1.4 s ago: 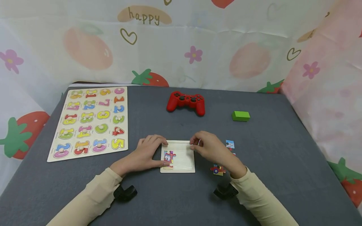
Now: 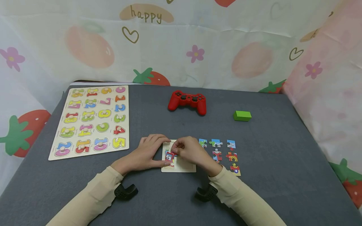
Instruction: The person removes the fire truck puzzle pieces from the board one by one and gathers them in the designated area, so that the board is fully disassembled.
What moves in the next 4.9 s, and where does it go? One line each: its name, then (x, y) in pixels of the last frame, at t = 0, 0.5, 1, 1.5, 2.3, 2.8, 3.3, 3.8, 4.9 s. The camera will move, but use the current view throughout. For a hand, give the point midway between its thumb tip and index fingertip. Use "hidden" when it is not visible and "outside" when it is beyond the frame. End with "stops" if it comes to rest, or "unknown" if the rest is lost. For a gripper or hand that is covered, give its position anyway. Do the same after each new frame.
jigsaw piece with blue truck window: (170, 156) (170, 156) (200, 147) (204, 155) stops
corner jigsaw piece with red truck bumper: (169, 166) (169, 166) (169, 166) (169, 166) (169, 166) (169, 166) (169, 164) (170, 163) (205, 168)
right hand: (171, 148) (172, 148) (199, 142) (203, 149) (203, 149) (178, 157) (170, 160) (171, 157) (205, 162)

